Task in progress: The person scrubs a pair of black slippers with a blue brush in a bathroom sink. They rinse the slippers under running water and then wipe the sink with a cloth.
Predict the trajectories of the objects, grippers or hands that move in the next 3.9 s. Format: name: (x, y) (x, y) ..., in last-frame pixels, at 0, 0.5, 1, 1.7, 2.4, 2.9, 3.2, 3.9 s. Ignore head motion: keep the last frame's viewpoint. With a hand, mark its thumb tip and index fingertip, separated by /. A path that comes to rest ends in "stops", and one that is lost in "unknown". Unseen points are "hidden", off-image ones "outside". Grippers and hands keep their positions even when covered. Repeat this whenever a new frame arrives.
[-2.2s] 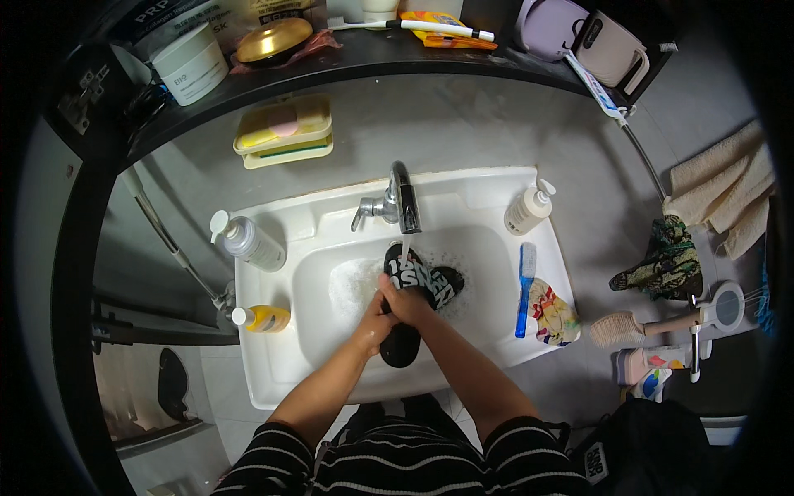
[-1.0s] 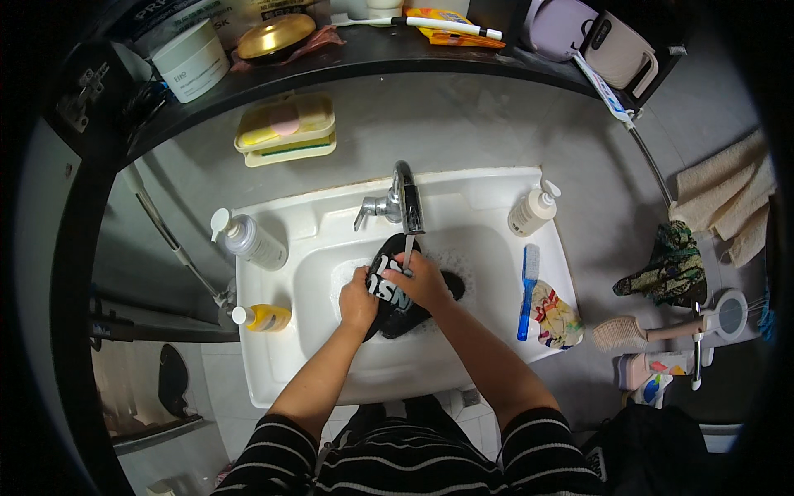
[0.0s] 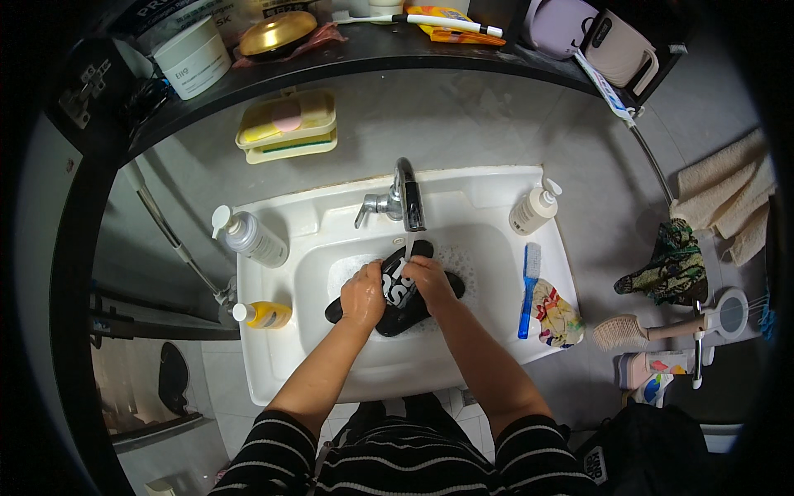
black slipper with lettered strap: (386, 281) (394, 282) (390, 281) (392, 279) (397, 285) (391, 275) (394, 257) (400, 276)
left hand: (376, 283)/(378, 263) (380, 281)/(377, 259) (376, 273)/(372, 260) (407, 257)/(395, 277) (376, 253)/(412, 250) (360, 252)/(393, 246) (379, 259)/(391, 259) (363, 262)/(367, 270)
right hand: (404, 270)/(403, 273) (396, 266)/(406, 273) (401, 269)/(406, 271) (415, 257)/(422, 275) (384, 270)/(393, 246) (375, 284)/(388, 252) (391, 259)/(413, 228) (416, 250)/(420, 260)

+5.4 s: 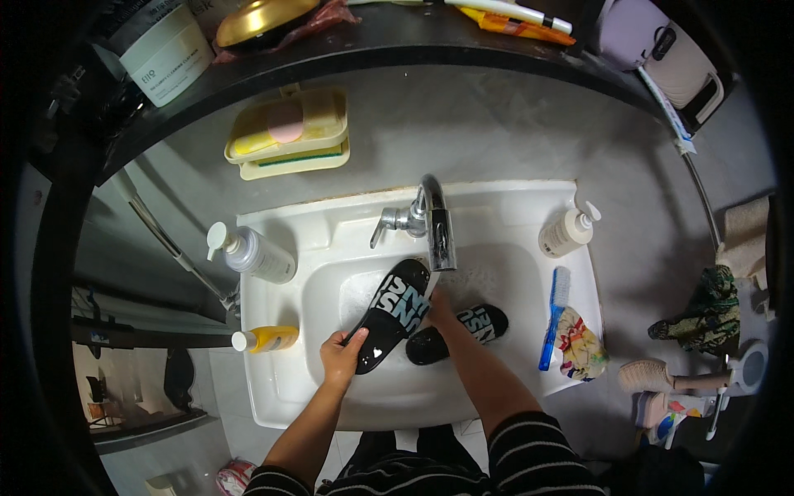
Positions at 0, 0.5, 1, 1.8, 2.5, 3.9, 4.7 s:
black slipper with lettered strap: (393, 315) (447, 293) (418, 306) (419, 309) (429, 302) (422, 318) (408, 316)
left hand: (362, 330)/(359, 341) (388, 235)/(367, 230) (393, 241)/(376, 229) (390, 243)/(378, 234) (423, 252)/(424, 261) (385, 275)/(397, 277) (373, 291)/(378, 287)
right hand: (418, 302)/(419, 296) (474, 283)/(474, 279) (436, 285)/(439, 277) (438, 284)/(436, 282) (451, 260)/(448, 251) (437, 263)/(430, 259) (551, 325)/(566, 299)

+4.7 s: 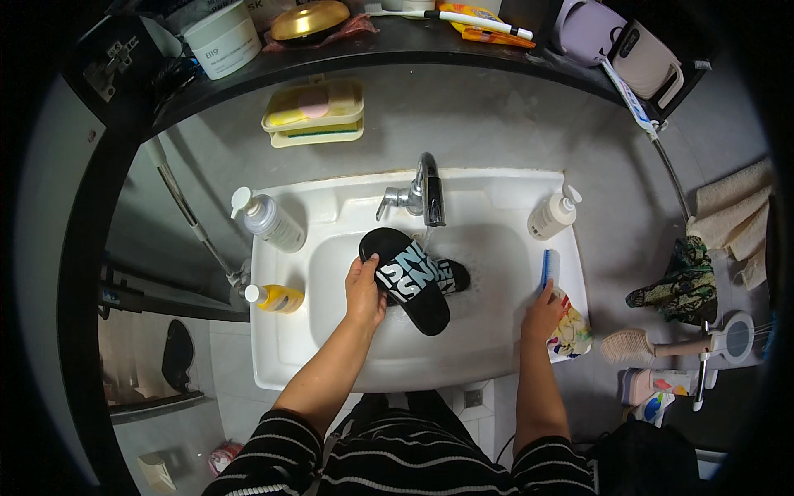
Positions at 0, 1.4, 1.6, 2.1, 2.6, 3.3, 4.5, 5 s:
black slipper with lettered strap: (406, 279) (421, 280) (422, 274) (401, 277) (421, 290) (414, 284) (406, 290) (409, 292)
blue scrub brush: (546, 283) (416, 269) (416, 260) (479, 286) (442, 258) (468, 235) (462, 267) (449, 267)
left hand: (376, 255)/(380, 252) (397, 258)/(399, 252) (395, 255)/(399, 249) (376, 241)/(380, 234) (403, 249)/(403, 238) (400, 244)/(403, 237) (381, 230)/(398, 253) (389, 231)/(396, 255)
right hand: (540, 305)/(554, 280) (437, 313)/(435, 305) (437, 307)/(434, 296) (493, 310)/(484, 293) (470, 289)/(452, 266) (472, 261)/(470, 240) (479, 290)/(460, 272) (476, 293)/(457, 274)

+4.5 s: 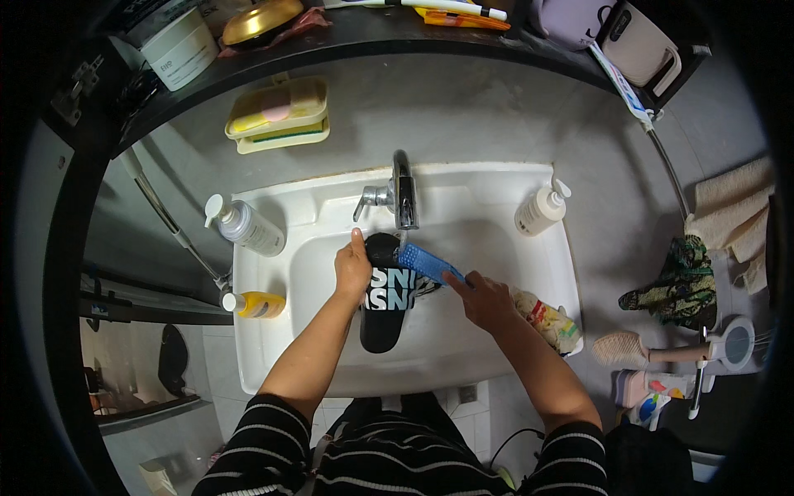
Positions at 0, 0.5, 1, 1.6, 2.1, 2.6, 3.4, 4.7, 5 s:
black slipper with lettered strap: (386, 293) (389, 295) (397, 299) (379, 274) (389, 268) (407, 277) (406, 274) (409, 292) (398, 290)
blue scrub brush: (439, 270) (426, 271) (431, 272) (444, 280) (452, 287) (401, 264) (389, 266) (448, 298) (440, 300)
left hand: (358, 231)/(377, 255) (365, 233)/(375, 257) (373, 238)/(380, 262) (343, 232)/(359, 238) (338, 230)/(363, 234) (359, 237)/(380, 245) (363, 243)/(384, 255) (382, 224)/(397, 241) (395, 270)/(383, 262)
right hand: (462, 291)/(441, 273) (458, 294)/(438, 275) (465, 293)/(444, 278) (449, 299)/(443, 281) (462, 314)/(457, 296) (425, 306)/(422, 296) (426, 303)/(422, 301) (431, 308)/(436, 291) (421, 309)/(433, 288)

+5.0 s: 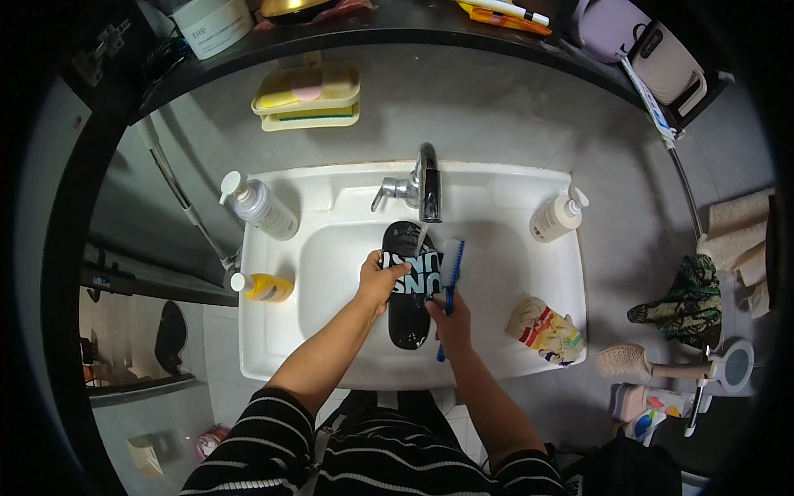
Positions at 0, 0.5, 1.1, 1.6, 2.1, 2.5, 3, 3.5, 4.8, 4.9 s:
black slipper with lettered strap: (409, 284) (387, 275) (411, 283) (402, 252) (392, 255) (429, 277) (441, 265) (518, 297) stops
black slipper with lettered strap: (438, 273) (438, 273) (438, 273) (438, 273) (438, 273) (438, 273) (438, 273) (412, 277) (421, 257) (427, 258)
blue scrub brush: (450, 298) (429, 268) (428, 265) (427, 299) (442, 296) (471, 277) (502, 246) (574, 301) (466, 255) (472, 253)
left hand: (409, 264)/(397, 255) (394, 268)/(387, 250) (412, 267)/(402, 252) (385, 238)/(381, 237) (382, 242)/(378, 238) (421, 294)/(414, 266) (402, 249)/(395, 228) (424, 269)/(423, 272) (412, 246)/(416, 251) (417, 253)/(421, 250)
right hand: (431, 305)/(444, 285) (438, 294)/(437, 275) (441, 297)/(440, 274) (439, 322)/(440, 300) (453, 319)/(455, 299) (441, 290)/(475, 257) (482, 264)/(491, 260) (548, 307)/(565, 307) (440, 254)/(445, 257) (445, 251)/(449, 255)

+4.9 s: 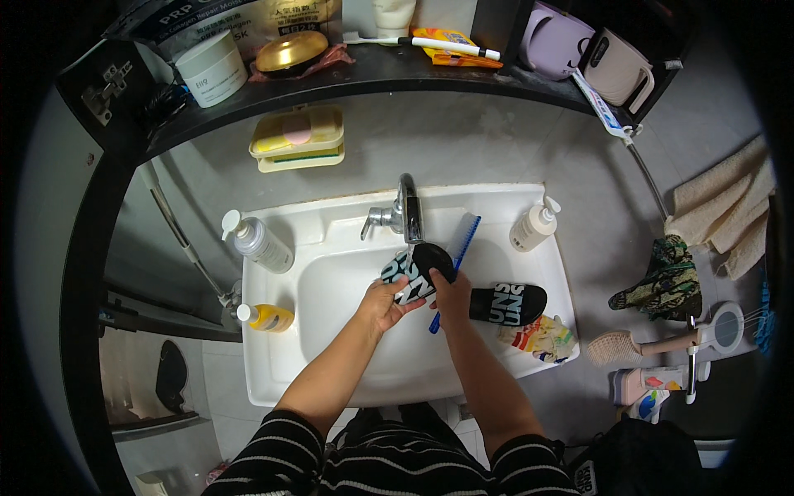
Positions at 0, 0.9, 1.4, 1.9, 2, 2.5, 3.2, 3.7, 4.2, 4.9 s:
black slipper with lettered strap: (414, 278) (392, 283) (390, 285) (388, 289) (387, 288) (399, 300) (390, 289) (382, 288) (381, 303) (371, 289)
blue scrub brush: (457, 269) (424, 285) (422, 288) (428, 287) (416, 292) (434, 282) (414, 298) (416, 299) (429, 288) (425, 283)
left hand: (406, 274)/(409, 272) (404, 280)/(396, 284) (389, 283)/(384, 298) (394, 287)/(394, 296) (385, 277)/(386, 292) (401, 299)/(394, 315) (378, 267)/(401, 263) (378, 267)/(396, 262) (375, 271)/(406, 288) (385, 277)/(394, 293)
right hand: (431, 270)/(435, 274) (411, 290)/(418, 290) (406, 286)/(409, 294) (407, 289)/(410, 296) (398, 296)/(403, 299) (413, 282)/(416, 290) (422, 322)/(425, 303) (421, 317)/(425, 298) (428, 312)/(431, 291) (431, 309)/(431, 290)

